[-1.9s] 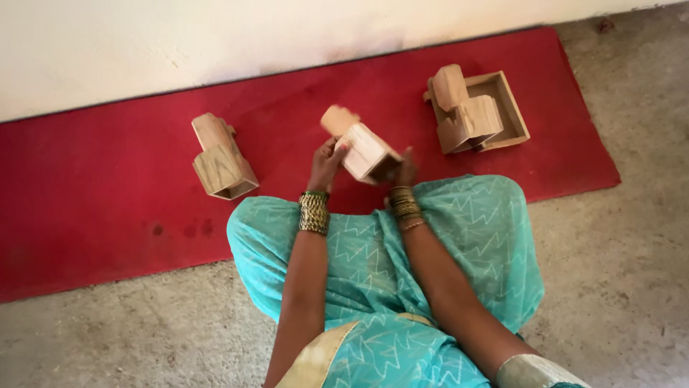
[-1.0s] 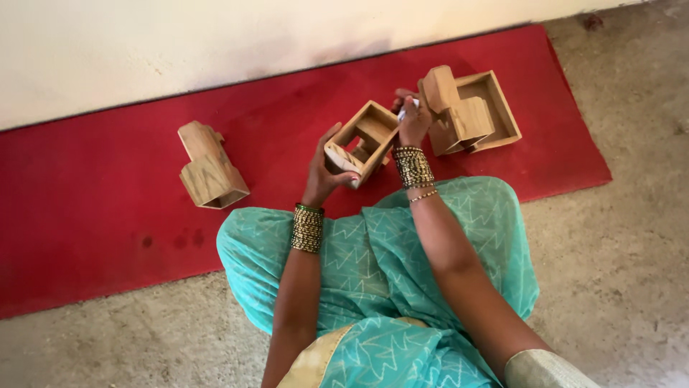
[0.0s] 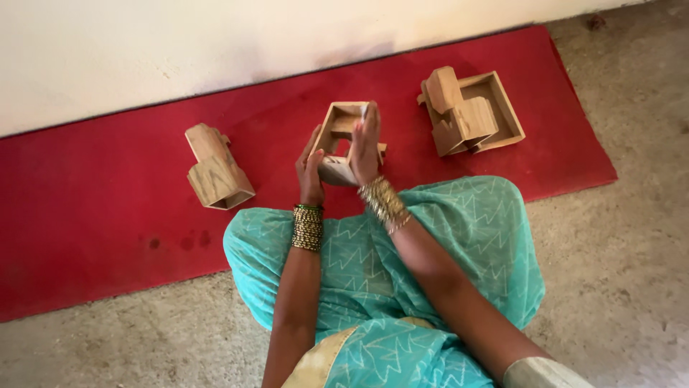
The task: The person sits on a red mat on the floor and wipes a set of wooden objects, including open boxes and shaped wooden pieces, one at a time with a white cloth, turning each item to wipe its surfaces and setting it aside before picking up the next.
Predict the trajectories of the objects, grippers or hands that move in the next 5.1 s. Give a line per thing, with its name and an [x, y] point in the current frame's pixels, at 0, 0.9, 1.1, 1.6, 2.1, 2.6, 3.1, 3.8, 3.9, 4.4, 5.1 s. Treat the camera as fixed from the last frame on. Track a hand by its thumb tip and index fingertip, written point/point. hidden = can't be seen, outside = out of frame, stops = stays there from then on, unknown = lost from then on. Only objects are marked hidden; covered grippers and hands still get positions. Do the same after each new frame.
shaped wooden holder: [344, 142] [326, 158] [321, 161] [328, 161] [327, 157] [327, 158] [328, 157] [340, 178] [344, 180] [347, 179] [372, 144]
small white cloth: [364, 112] hidden hidden hidden hidden hidden hidden hidden hidden hidden [404, 138]
left hand: [320, 150]/[318, 126] [292, 145]/[293, 138] [292, 147]/[290, 137] [296, 149]/[293, 139] [294, 142]/[294, 131] [295, 145]/[292, 130] [299, 144]/[292, 127] [315, 149]/[304, 130] [320, 149]/[313, 128] [320, 148]/[309, 121] [346, 169]/[320, 133]
right hand: [354, 112]/[373, 84] [359, 135]/[337, 135] [356, 133]/[344, 119] [357, 131]/[346, 118] [356, 141]/[360, 120] [358, 147]/[359, 137] [352, 137]/[363, 141] [384, 141]/[388, 140] [385, 141]/[388, 145] [368, 146]/[361, 162] [412, 118]/[415, 118]

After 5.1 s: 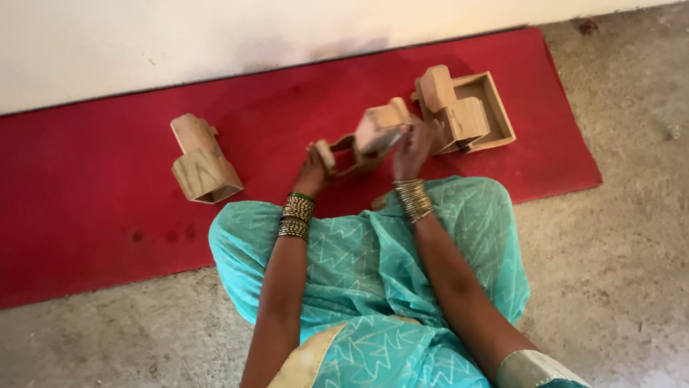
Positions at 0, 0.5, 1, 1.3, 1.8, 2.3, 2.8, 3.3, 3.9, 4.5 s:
shaped wooden holder: [364, 140] [354, 143] [353, 143] [353, 141] [352, 145] [350, 146] [368, 140] [351, 136] [249, 139] [246, 148]
small white cloth: [396, 136] [377, 143] [373, 139] [380, 142] [360, 102] [358, 121] [394, 112] [406, 135] [406, 141] [488, 129]
left hand: [337, 165]/[312, 127] [355, 156]/[339, 119] [353, 155]/[338, 121] [353, 155]/[341, 123] [352, 159]/[341, 121] [354, 157]/[345, 124] [354, 159]/[355, 158] [361, 158]/[347, 164] [283, 113]/[270, 130] [278, 181]/[251, 126]
right hand: [405, 116]/[408, 116] [383, 144]/[381, 121] [370, 128]/[370, 100] [386, 138]/[379, 128] [358, 99]/[352, 97] [355, 131]/[350, 128] [401, 107]/[396, 107] [409, 137]/[407, 130] [411, 139]/[410, 131] [493, 125]/[498, 114]

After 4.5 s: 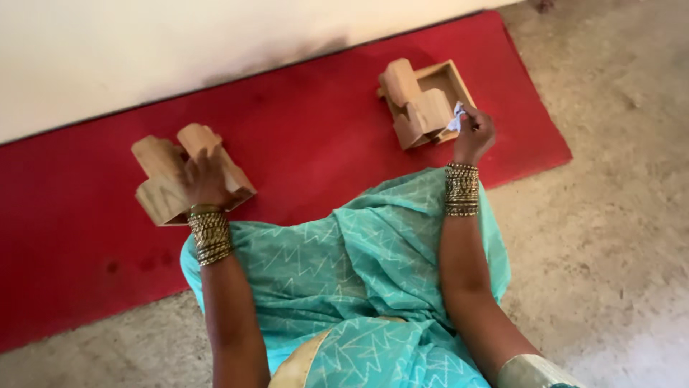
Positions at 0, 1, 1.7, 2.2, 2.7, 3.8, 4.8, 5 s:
shaped wooden holder: [416, 105] [358, 130] [334, 132] [332, 134] [320, 147] [307, 153] [335, 144] [350, 163]
small white cloth: [456, 117] [375, 126] hidden hidden hidden hidden [385, 135] [376, 141]
left hand: [254, 193]/[219, 141] [348, 194]/[333, 144] [347, 152]/[338, 138] [353, 166]/[342, 146] [306, 148]/[303, 136] [294, 143]/[276, 151] [335, 164]/[332, 144] [349, 174]/[340, 148]
right hand: [461, 113]/[464, 101] [362, 126]/[380, 104] [326, 173]/[321, 143] [348, 126]/[352, 113] [314, 161]/[313, 141] [317, 141]/[323, 129] [403, 110]/[387, 115] [378, 115]/[373, 122]

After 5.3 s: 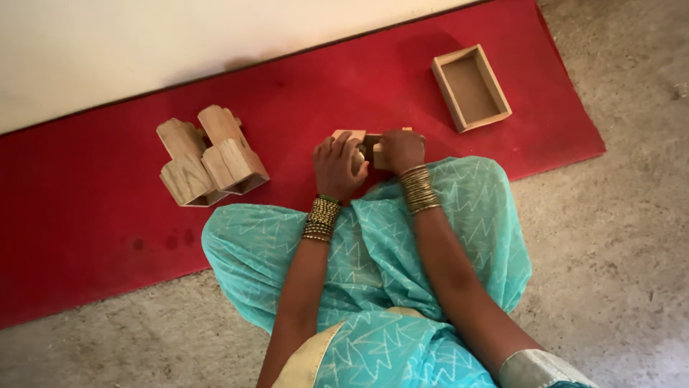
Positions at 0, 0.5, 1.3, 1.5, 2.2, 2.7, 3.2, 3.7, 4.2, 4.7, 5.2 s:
shaped wooden holder: [370, 149] [368, 153] [367, 158] [365, 158] [339, 139] [324, 129] [288, 117] [287, 116] [309, 104] [266, 125] [265, 129]
small white cloth: hidden hidden [355, 132] [371, 145] [385, 119] [377, 130] [363, 142] [363, 146] [368, 142] [371, 140] [435, 97]
left hand: [366, 162]/[356, 139] [374, 168]/[320, 142] [371, 178]/[313, 154] [368, 175]/[311, 149] [315, 150]/[271, 148] [307, 142]/[293, 147] [300, 133]/[286, 142] [261, 125]/[260, 118] [307, 121]/[295, 109] [269, 131]/[265, 131] [265, 136]/[254, 134]
right hand: [383, 135]/[388, 137] [370, 151]/[370, 144] [353, 140]/[357, 137] [373, 137]/[373, 130] [392, 98]/[371, 96] [384, 106]/[369, 117] [363, 120]/[353, 117] [362, 127]/[353, 126] [369, 123]/[359, 121] [373, 122]/[362, 121] [446, 72]/[434, 74]

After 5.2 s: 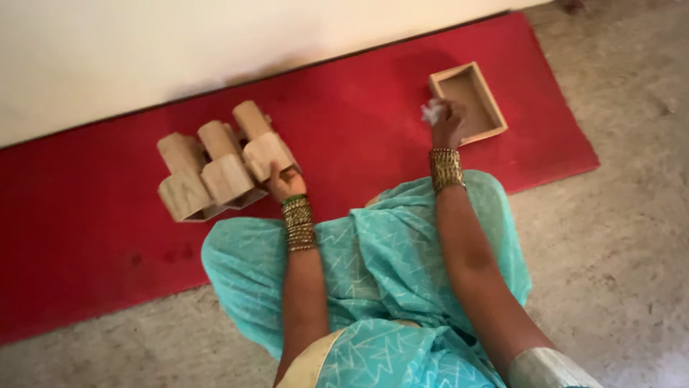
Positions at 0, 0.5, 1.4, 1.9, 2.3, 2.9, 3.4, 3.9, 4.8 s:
open rectangular wooden box: [468, 103] [444, 120] [341, 151] [345, 149] [363, 151] [360, 150] [358, 154] [369, 156] [388, 146]
small white cloth: [433, 112] [418, 122] [353, 181] [354, 156] [372, 142] [374, 168] [371, 138] [388, 114] [437, 112]
left hand: [265, 150]/[254, 148] [294, 162]/[290, 162] [323, 157]/[294, 127] [336, 156]/[306, 130] [370, 168]/[348, 132] [354, 161]/[335, 131] [368, 170]/[332, 133] [368, 178]/[333, 131] [368, 175]/[341, 137]
right hand: [443, 88]/[432, 90] [407, 134]/[419, 125] [359, 181]/[351, 170] [346, 165]/[340, 146] [361, 141]/[361, 128] [360, 170]/[355, 170] [364, 153]/[361, 143] [386, 134]/[375, 115] [427, 108]/[429, 107]

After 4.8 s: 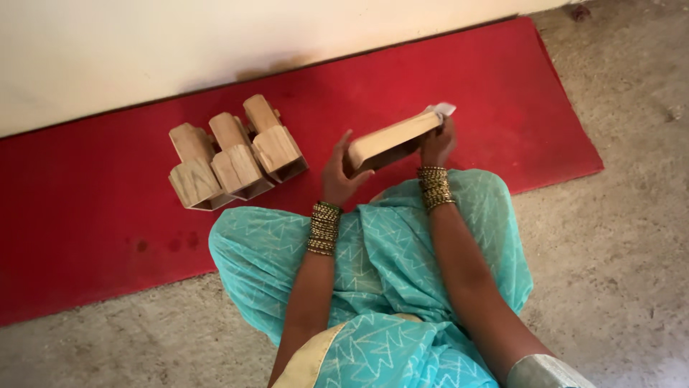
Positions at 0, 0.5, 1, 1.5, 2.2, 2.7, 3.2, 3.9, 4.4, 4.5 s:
open rectangular wooden box: [394, 143] [361, 156] [354, 155] [366, 147] [359, 155] [373, 144] [360, 149] [355, 153] [373, 145] [370, 151]
small white cloth: [442, 111] [352, 120] [384, 136] [411, 118] [395, 119] [418, 124] [337, 145] [388, 149] [420, 114] [410, 115]
left hand: [373, 171]/[347, 133] [363, 164]/[343, 144] [356, 157]/[333, 140] [362, 158]/[327, 130] [341, 159]/[334, 145] [341, 158]/[334, 141] [353, 159]/[326, 140] [355, 158]/[328, 137] [358, 160]/[339, 144] [355, 160]/[343, 145]
right hand: [433, 107]/[435, 107] [363, 136]/[348, 126] [371, 141]/[368, 139] [398, 133]/[398, 114] [385, 127]/[381, 104] [407, 114]/[404, 117] [343, 159]/[334, 144] [366, 149]/[361, 142] [408, 127]/[407, 107] [395, 133]/[395, 112]

